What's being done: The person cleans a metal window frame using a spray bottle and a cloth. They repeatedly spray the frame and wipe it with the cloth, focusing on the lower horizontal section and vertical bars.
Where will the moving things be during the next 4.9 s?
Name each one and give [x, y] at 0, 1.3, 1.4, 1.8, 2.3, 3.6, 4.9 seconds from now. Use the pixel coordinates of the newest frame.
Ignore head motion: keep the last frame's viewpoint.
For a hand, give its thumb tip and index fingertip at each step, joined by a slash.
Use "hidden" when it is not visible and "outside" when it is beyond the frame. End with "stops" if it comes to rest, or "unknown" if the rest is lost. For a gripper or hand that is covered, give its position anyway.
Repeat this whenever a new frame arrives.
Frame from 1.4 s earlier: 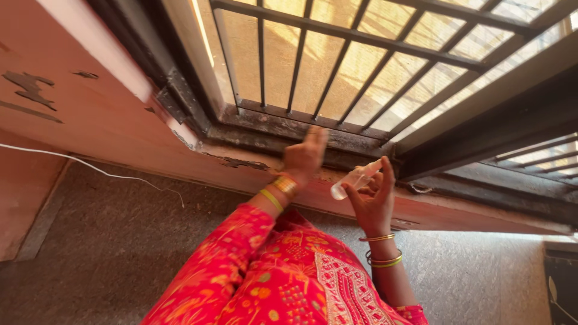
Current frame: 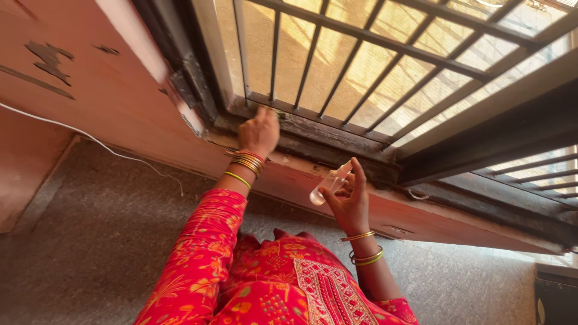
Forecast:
small clear spray bottle: [331, 183] [306, 180] [305, 178] [302, 181] [297, 174] [312, 180] [359, 181]
small green patterned cloth: [276, 116] [205, 45] [218, 43] [233, 89] outside [257, 85] [311, 100]
left hand: [276, 116]/[273, 114] [205, 65]/[190, 43] [215, 61]/[203, 37] [229, 97]/[227, 80] outside [256, 88]/[250, 71] [313, 102]/[306, 89]
right hand: [322, 191]/[356, 158] [298, 186]/[331, 156] [297, 186]/[330, 156] [294, 189]/[325, 158] [290, 183]/[321, 151] [304, 187]/[335, 155] [349, 188]/[382, 157]

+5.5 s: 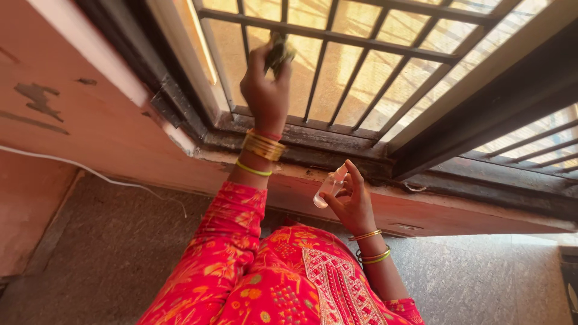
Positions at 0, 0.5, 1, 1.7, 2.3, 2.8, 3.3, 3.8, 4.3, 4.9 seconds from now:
small clear spray bottle: [331, 187] [347, 201] [355, 212] [355, 220] [371, 225] [374, 226] [374, 230] [374, 226] [377, 225] [351, 208]
small green patterned cloth: [279, 52] [291, 114] [302, 119] [311, 83] [325, 118] [322, 125] [345, 125] [366, 141] [368, 133] [360, 148]
left hand: [288, 56]/[276, 46] [296, 117]/[287, 109] [303, 122]/[297, 112] [316, 85]/[307, 77] [321, 123]/[320, 111] [322, 130]/[322, 121] [342, 127]/[342, 116] [363, 143]/[361, 134] [362, 136]/[370, 122] [351, 151]/[358, 140]
right hand: [322, 195]/[348, 160] [339, 208]/[364, 173] [347, 221]/[370, 187] [347, 229]/[366, 194] [362, 232]/[387, 199] [365, 233]/[389, 200] [366, 236]/[391, 205] [366, 234]/[389, 203] [368, 231]/[392, 200] [345, 216]/[363, 181]

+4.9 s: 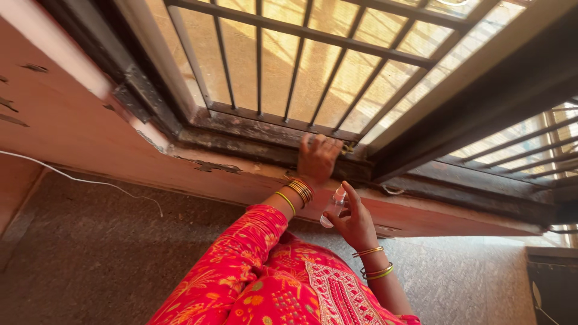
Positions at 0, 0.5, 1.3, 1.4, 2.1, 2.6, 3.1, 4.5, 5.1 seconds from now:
small clear spray bottle: [333, 208] [302, 190] [256, 187] [260, 190] [340, 205] [347, 211] [307, 200] [350, 202] [394, 210]
small green patterned cloth: [344, 148] [302, 146] [200, 124] [201, 122] hidden hidden hidden [253, 132] [349, 166]
left hand: [335, 150]/[342, 140] [293, 150]/[300, 137] [207, 135]/[193, 115] [210, 135]/[193, 115] [346, 169]/[331, 137] [360, 176]/[349, 142] [296, 157]/[283, 128] [267, 140]/[266, 137] [339, 173]/[342, 168]
right hand: [327, 216]/[345, 181] [294, 198]/[319, 165] [252, 196]/[270, 161] [255, 200]/[273, 164] [332, 211]/[359, 180] [339, 216]/[365, 185] [301, 208]/[323, 174] [342, 212]/[382, 181] [383, 219]/[435, 191]

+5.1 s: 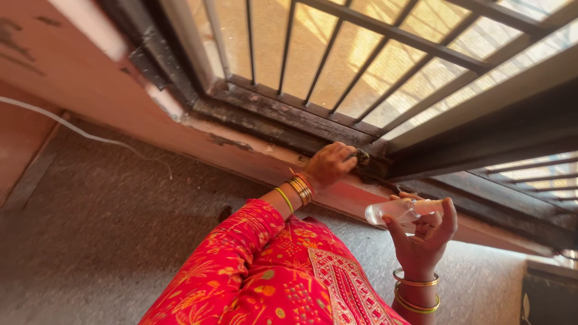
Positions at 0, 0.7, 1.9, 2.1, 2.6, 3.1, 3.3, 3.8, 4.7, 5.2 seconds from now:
small clear spray bottle: [399, 211] [323, 180] [310, 187] [310, 185] [318, 184] [342, 189] [357, 191] [398, 211] [400, 231] [397, 227]
small green patterned cloth: [359, 158] [202, 64] [191, 36] outside outside [226, 67] [219, 69] [266, 96] [380, 141] [323, 111]
left hand: [348, 163]/[352, 159] [197, 71]/[194, 63] [191, 36]/[191, 27] outside outside [216, 61]/[221, 55] [222, 71]/[219, 64] [268, 103]/[265, 98] [379, 173]/[374, 134] [341, 135]/[321, 107]
right hand: [385, 218]/[446, 199] [315, 190]/[351, 158] [305, 194]/[339, 166] [304, 192]/[339, 164] [310, 191]/[345, 164] [334, 196]/[372, 170] [349, 199]/[389, 172] [387, 217]/[431, 194] [387, 237]/[433, 216] [386, 233]/[432, 210]

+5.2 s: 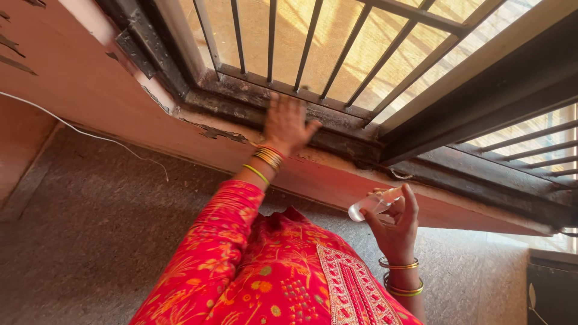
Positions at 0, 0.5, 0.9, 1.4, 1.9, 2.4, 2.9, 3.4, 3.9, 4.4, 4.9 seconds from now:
small clear spray bottle: [374, 204] [367, 199] [363, 195] [358, 191] [334, 191] [289, 209] [299, 217] [326, 215] [341, 209] [320, 215] [346, 219]
small green patterned cloth: [299, 98] [239, 70] [243, 72] [248, 76] [253, 79] [201, 79] hidden hidden hidden hidden hidden
left hand: [318, 120]/[299, 96] [263, 87]/[233, 72] [331, 127]/[304, 103] [352, 146]/[343, 112] [274, 109]/[253, 87] [251, 97]/[226, 83] [321, 134]/[306, 105] [359, 161]/[350, 115] [334, 149]/[324, 112] [244, 115]/[222, 94] [314, 147]/[294, 122]
right hand: [364, 212]/[405, 184] [360, 208]/[395, 180] [355, 204]/[388, 173] [350, 202]/[382, 168] [327, 203]/[359, 170] [284, 217]/[317, 187] [292, 225]/[332, 201] [318, 223]/[357, 196] [335, 220]/[364, 183] [316, 227]/[338, 186] [340, 229]/[369, 194]

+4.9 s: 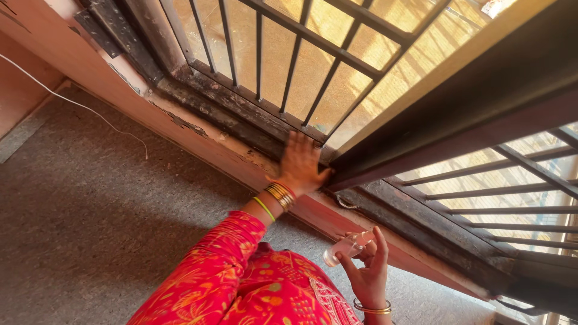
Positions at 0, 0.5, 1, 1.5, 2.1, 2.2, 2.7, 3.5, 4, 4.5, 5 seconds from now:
small clear spray bottle: [348, 247] [354, 239] [359, 242] [375, 249] [358, 235] [350, 232] [313, 225] [345, 246] [371, 256] [413, 268] [399, 278]
small green patterned cloth: hidden hidden [261, 108] hidden hidden hidden [255, 84] [338, 149] [352, 154] [390, 163] hidden
left hand: [330, 169]/[315, 139] [323, 165]/[315, 132] [280, 121]/[254, 98] [366, 165]/[351, 134] [372, 167]/[362, 145] [364, 160]/[353, 138] [279, 118]/[263, 87] [372, 192]/[368, 148] [343, 157]/[354, 152] [383, 171]/[389, 161] [369, 174]/[385, 158]
right hand: [340, 256]/[375, 228] [345, 249]/[380, 220] [353, 251]/[389, 225] [365, 256]/[406, 234] [349, 244]/[383, 215] [342, 241]/[376, 211] [305, 234]/[336, 203] [336, 252]/[375, 232] [360, 263]/[402, 241] [397, 273]/[452, 260] [387, 282]/[434, 265]

